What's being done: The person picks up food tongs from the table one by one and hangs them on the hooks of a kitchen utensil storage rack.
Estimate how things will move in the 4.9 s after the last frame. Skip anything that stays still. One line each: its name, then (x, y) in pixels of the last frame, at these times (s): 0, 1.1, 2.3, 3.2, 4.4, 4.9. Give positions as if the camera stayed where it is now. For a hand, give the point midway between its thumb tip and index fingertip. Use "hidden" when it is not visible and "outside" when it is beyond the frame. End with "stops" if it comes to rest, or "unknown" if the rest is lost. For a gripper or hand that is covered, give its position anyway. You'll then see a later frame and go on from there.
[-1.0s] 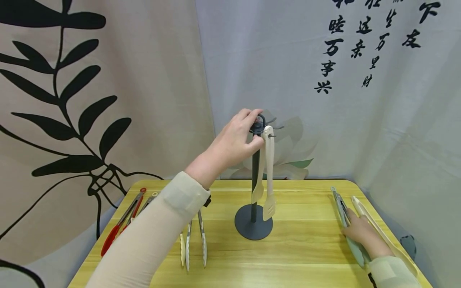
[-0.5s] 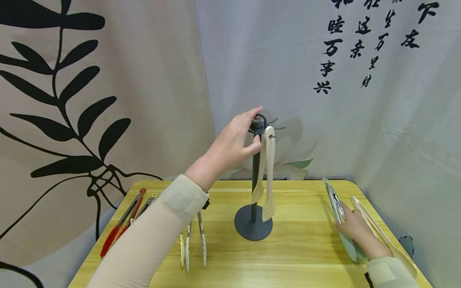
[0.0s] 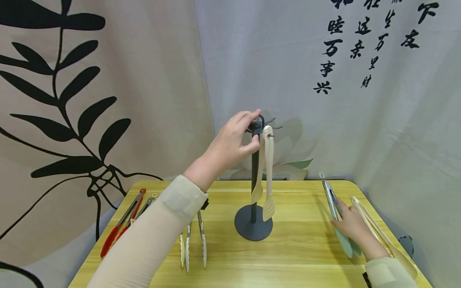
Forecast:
green-tipped metal tongs: (338, 217) (327, 199) (316, 186) (308, 181) (299, 174) (293, 170)
right hand: (329, 207) (321, 192) (311, 185) (304, 182) (294, 178) (290, 175)

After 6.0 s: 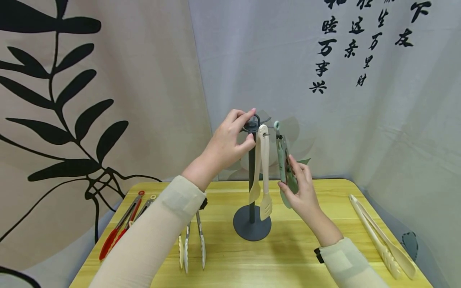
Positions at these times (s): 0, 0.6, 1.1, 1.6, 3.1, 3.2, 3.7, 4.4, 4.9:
green-tipped metal tongs: (285, 166) (281, 165) (279, 165) (277, 166) (272, 166) (271, 165) (257, 172) stops
right hand: (280, 170) (277, 170) (275, 171) (273, 171) (268, 173) (268, 173) (267, 173) (274, 175) (291, 180)

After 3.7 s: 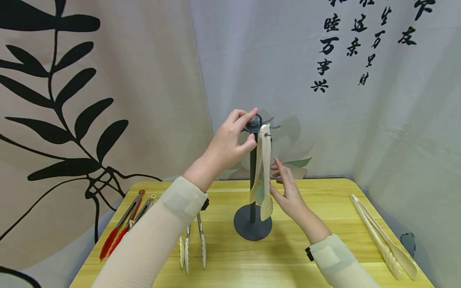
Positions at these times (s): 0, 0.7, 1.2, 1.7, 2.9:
right hand: (268, 173) (275, 175) (292, 180) (309, 184) (342, 191)

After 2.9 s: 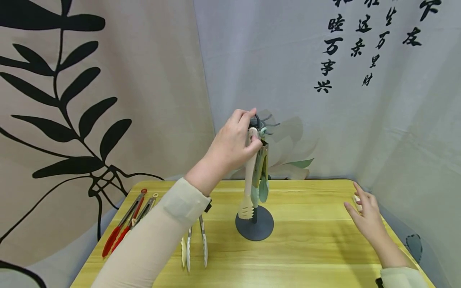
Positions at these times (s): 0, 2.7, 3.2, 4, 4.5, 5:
cream plastic tongs: (382, 232) hidden hidden (372, 224) (365, 215) (358, 202)

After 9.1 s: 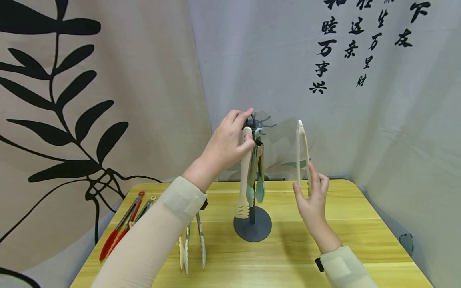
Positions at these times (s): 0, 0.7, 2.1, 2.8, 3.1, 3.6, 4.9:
cream plastic tongs: (303, 162) (298, 160) (289, 156) (283, 157) (281, 156) (278, 157) (271, 158)
right hand: (298, 174) (292, 172) (287, 168) (282, 168) (280, 168) (275, 168) (271, 171)

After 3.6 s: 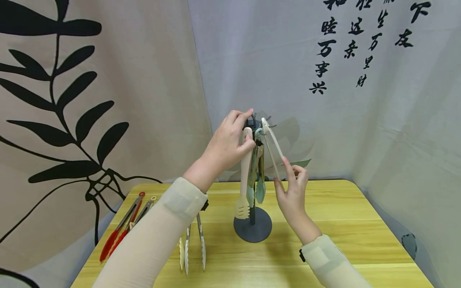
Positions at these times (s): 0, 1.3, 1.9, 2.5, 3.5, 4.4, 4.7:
left hand: (246, 123) (247, 123) (246, 123) (254, 126) (259, 129) (228, 135) (209, 155)
right hand: (275, 169) (271, 172) (272, 174) (274, 178) (278, 175) (290, 161) (292, 157)

